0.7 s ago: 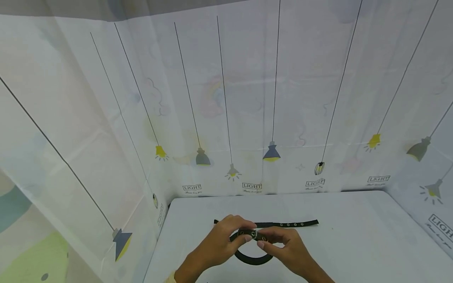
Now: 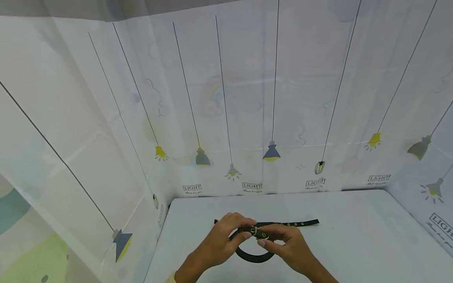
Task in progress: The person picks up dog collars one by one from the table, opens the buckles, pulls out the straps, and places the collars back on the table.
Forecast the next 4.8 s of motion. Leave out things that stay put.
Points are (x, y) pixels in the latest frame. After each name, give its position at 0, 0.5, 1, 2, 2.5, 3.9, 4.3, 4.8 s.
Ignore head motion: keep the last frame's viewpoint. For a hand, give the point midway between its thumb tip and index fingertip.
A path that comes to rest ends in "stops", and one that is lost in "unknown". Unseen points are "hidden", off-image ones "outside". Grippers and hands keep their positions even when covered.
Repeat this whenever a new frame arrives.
left hand: (259, 227) (257, 228) (257, 232) (256, 232) (258, 235) (258, 232) (259, 233) (260, 238)

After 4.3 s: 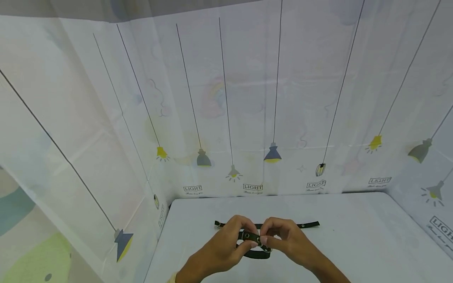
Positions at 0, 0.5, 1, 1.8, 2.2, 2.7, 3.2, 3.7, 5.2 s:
dark green dog collar: (255, 255) (252, 264) (242, 266) (248, 229) (250, 241) (251, 254) (252, 251) (254, 249) (258, 257)
left hand: (260, 234) (261, 239) (258, 236) (256, 226) (252, 225) (252, 227) (252, 226) (256, 234) (251, 231)
right hand: (266, 234) (265, 240) (260, 230) (266, 221) (277, 213) (259, 230) (259, 228) (256, 234) (259, 236)

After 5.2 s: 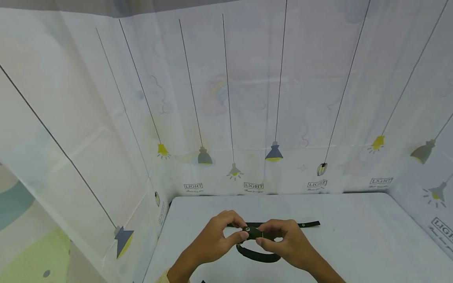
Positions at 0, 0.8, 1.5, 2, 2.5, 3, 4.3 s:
left hand: (253, 230) (257, 228) (258, 231) (252, 223) (258, 223) (265, 226) (258, 232)

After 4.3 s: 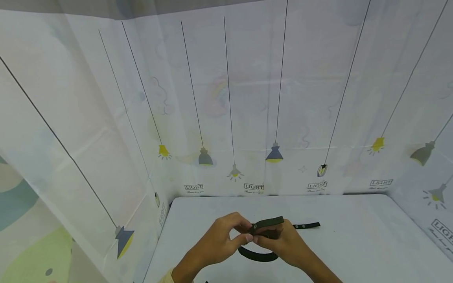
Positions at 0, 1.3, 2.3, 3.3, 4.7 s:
dark green dog collar: (258, 256) (265, 254) (263, 256) (262, 242) (255, 251)
left hand: (258, 232) (258, 226) (258, 228) (227, 212) (267, 225)
right hand: (257, 232) (268, 222) (276, 220) (304, 209) (266, 237)

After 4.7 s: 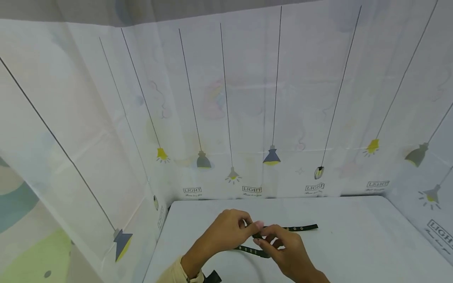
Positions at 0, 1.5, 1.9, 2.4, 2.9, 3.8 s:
dark green dog collar: (252, 251) (260, 255) (257, 255) (263, 261) (267, 251) (267, 250)
left hand: (263, 225) (221, 241) (216, 245) (218, 242) (221, 248) (223, 248)
right hand: (263, 237) (317, 266) (313, 261) (320, 267) (324, 250) (324, 248)

